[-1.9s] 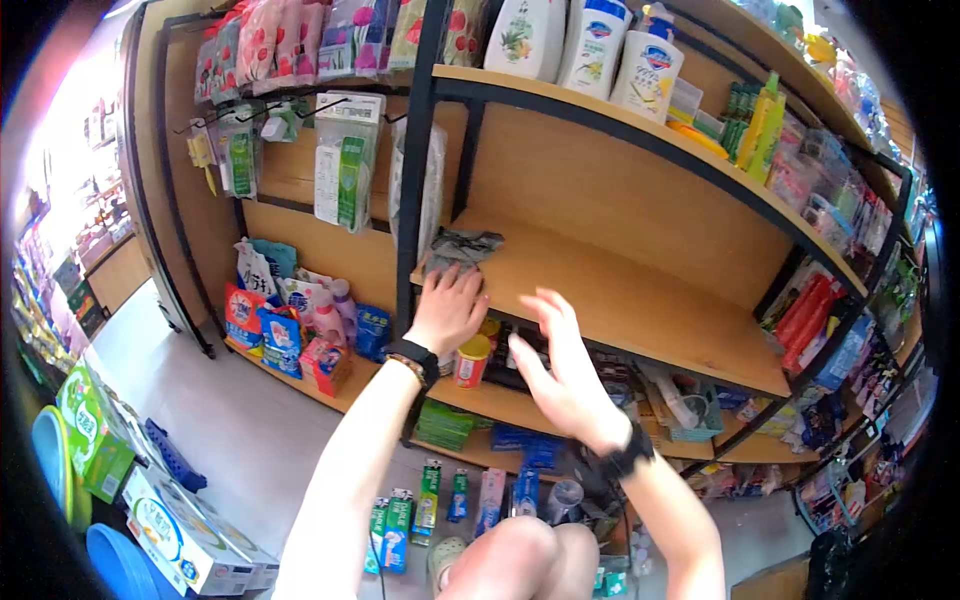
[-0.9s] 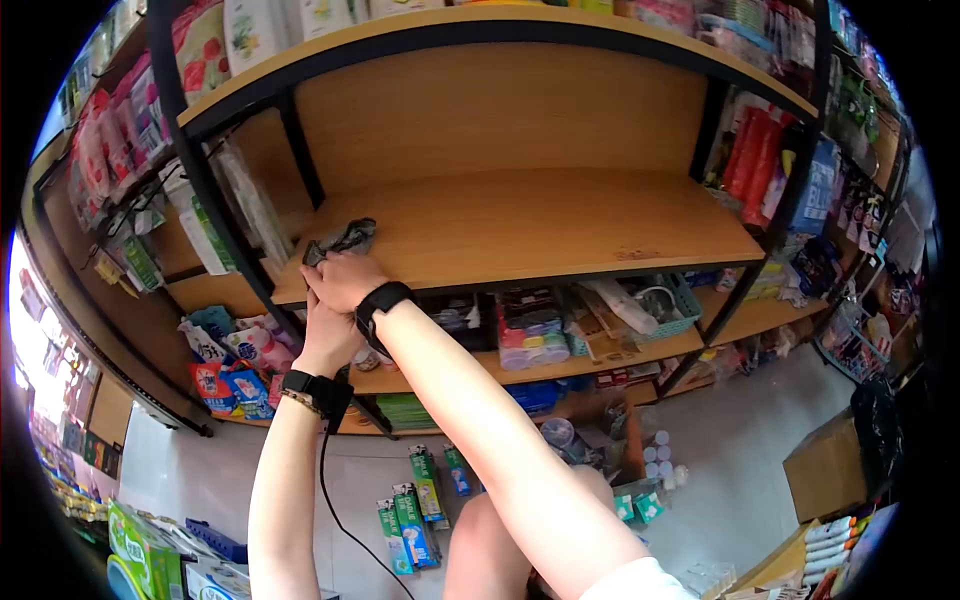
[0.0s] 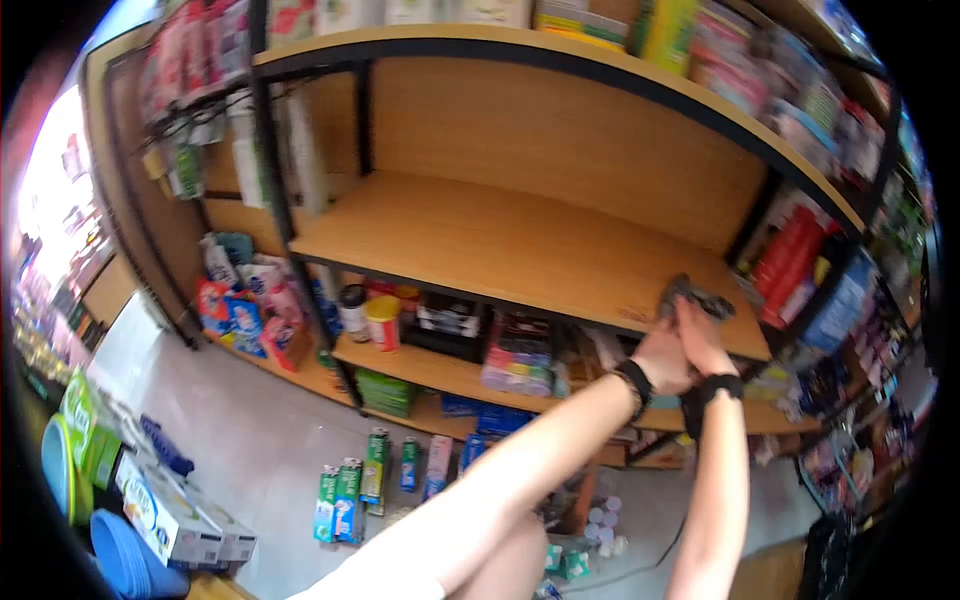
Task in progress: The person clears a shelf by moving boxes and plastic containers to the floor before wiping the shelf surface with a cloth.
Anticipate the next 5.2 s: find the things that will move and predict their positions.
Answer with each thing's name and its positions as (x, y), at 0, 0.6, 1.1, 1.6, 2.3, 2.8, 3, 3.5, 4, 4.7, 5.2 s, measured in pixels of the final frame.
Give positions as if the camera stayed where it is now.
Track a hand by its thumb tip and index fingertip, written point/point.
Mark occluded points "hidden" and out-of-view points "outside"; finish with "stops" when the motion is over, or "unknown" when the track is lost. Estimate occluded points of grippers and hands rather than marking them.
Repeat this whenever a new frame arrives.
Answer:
grey cleaning cloth: (691, 298) (538, 247) (352, 216) (429, 222) (698, 303) (655, 291) (564, 252) (354, 208) (503, 224) (743, 323) (539, 269)
left hand: (699, 374)/(700, 345) (503, 304)/(507, 297) (322, 272)/(331, 250) (421, 286)/(432, 269) (709, 369)/(710, 337) (643, 353)/(637, 334) (534, 302)/(535, 288) (321, 261)/(331, 243) (295, 223)/(301, 189) (275, 165)/(258, 153) (278, 167)/(262, 156)
right hand: (681, 300)/(683, 305) (469, 244)/(493, 246) (294, 234)/(309, 228) (388, 229)/(407, 243) (695, 300)/(694, 304) (622, 280)/(639, 288) (509, 244)/(531, 250) (295, 225)/(315, 216) (449, 234)/(483, 222) (737, 329)/(750, 321) (510, 302)/(522, 286)

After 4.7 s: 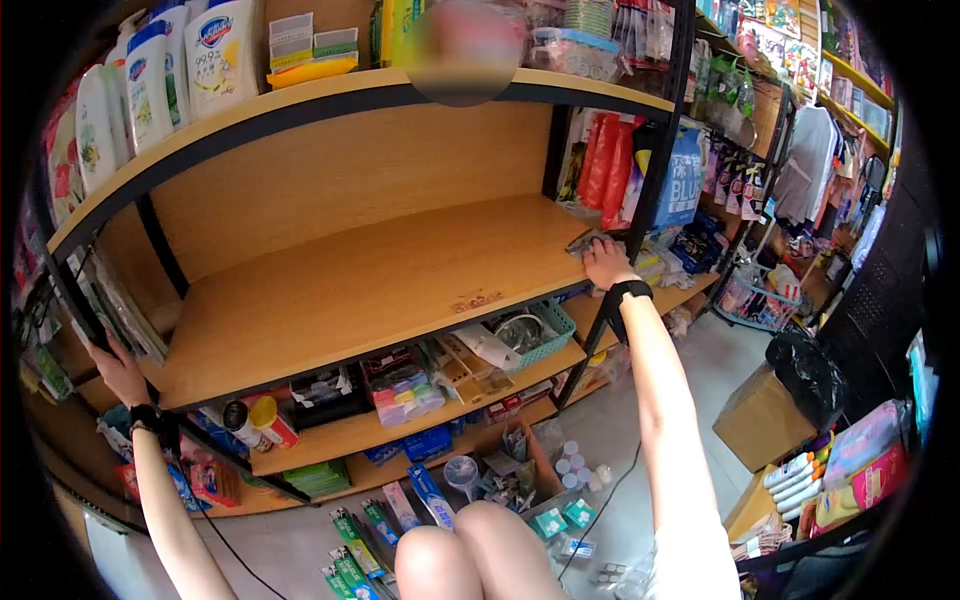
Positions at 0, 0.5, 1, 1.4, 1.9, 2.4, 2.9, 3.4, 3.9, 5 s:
grey cleaning cloth: (588, 242) (368, 304) (558, 243) (590, 242) (569, 230) (273, 280) (233, 305) (233, 305) (247, 283) (218, 297)
left hand: (108, 336)/(91, 331) (112, 336)/(95, 331) (111, 340)/(90, 336) (107, 342)/(88, 338) (110, 335)/(91, 335) (111, 336)/(89, 334) (113, 336)/(92, 334) (210, 340)/(183, 303) (229, 271)/(251, 272) (213, 316)/(205, 303)
right hand: (582, 253)/(592, 239) (353, 358)/(356, 336) (557, 269)/(561, 257) (584, 249)/(594, 233) (545, 234)/(551, 223) (230, 328)/(240, 301) (270, 292)/(284, 264) (436, 266)/(444, 255) stops

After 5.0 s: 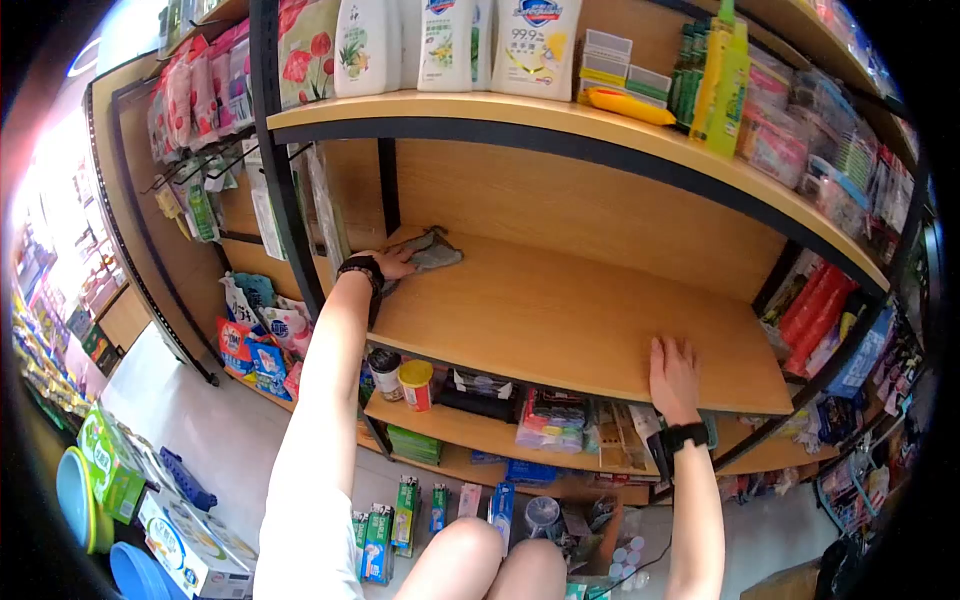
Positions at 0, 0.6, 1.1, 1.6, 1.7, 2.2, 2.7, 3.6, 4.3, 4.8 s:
grey cleaning cloth: (427, 252) (621, 282) (521, 251) (427, 230) (428, 229) (451, 267) (452, 283) (450, 288) (451, 285) (446, 281)
left hand: (418, 269)/(412, 251) (633, 313)/(632, 289) (507, 258)/(507, 244) (417, 229)/(418, 224) (418, 234)/(415, 228) (463, 281)/(452, 264) (469, 302)/(456, 279) (469, 306)/(456, 282) (466, 305)/(456, 283) (441, 292)/(439, 272)
right hand: (656, 344)/(664, 334) (652, 344)/(660, 336) (654, 345)/(660, 334) (653, 345)/(660, 333) (652, 347)/(660, 334) (652, 352)/(663, 337) (448, 399)/(448, 377) (412, 427)/(417, 411) (434, 415)/(452, 378) (458, 429)/(467, 388)

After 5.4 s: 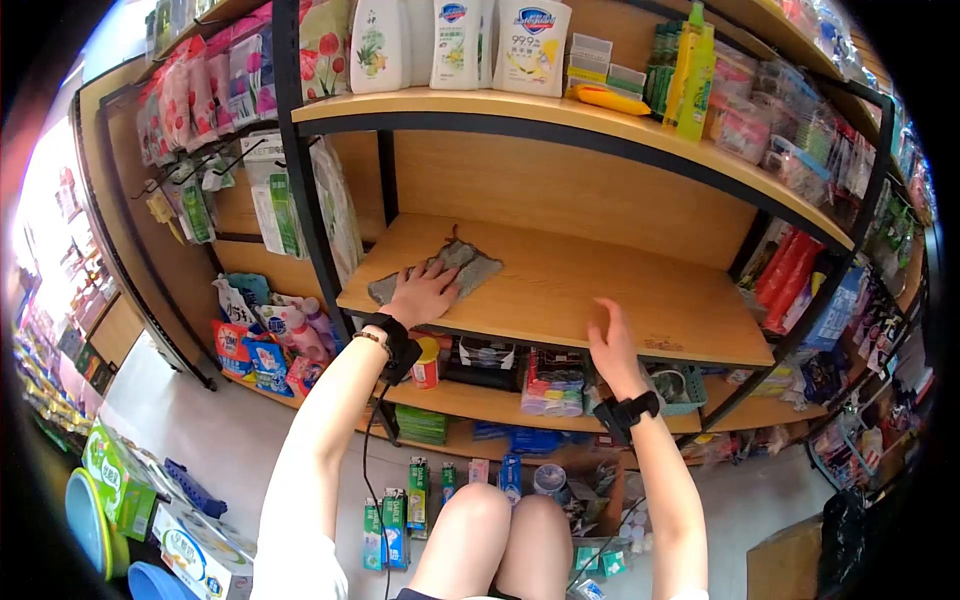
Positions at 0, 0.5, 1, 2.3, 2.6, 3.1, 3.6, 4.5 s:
grey cleaning cloth: (447, 271) (432, 278) (413, 259) (666, 267) (698, 274) (719, 290) (734, 332) (847, 262)
left hand: (455, 290)/(453, 268) (349, 238)/(347, 207) (328, 223)/(320, 214) (289, 232)/(278, 224) (278, 233)/(270, 223) (290, 230)/(282, 223) (307, 232)/(286, 220) (305, 236)/(285, 225)
right hand: (593, 326)/(600, 300) (412, 280)/(425, 255) (409, 269)/(414, 257) (665, 265)/(673, 256) (704, 276)/(714, 267) (722, 291)/(731, 288) (743, 330)/(739, 333) (833, 257)/(855, 261)

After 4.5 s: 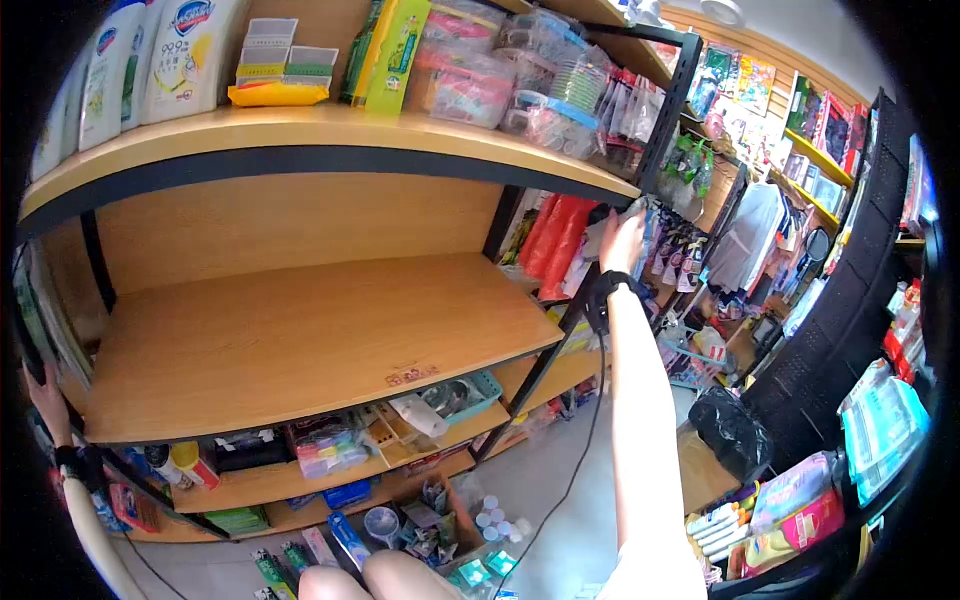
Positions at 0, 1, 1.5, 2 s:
grey cleaning cloth: (633, 211) (602, 275) (600, 240) (560, 305)
right hand: (613, 211)/(644, 208) (608, 284)/(612, 255) (595, 246)/(598, 220) (556, 316)/(555, 302)

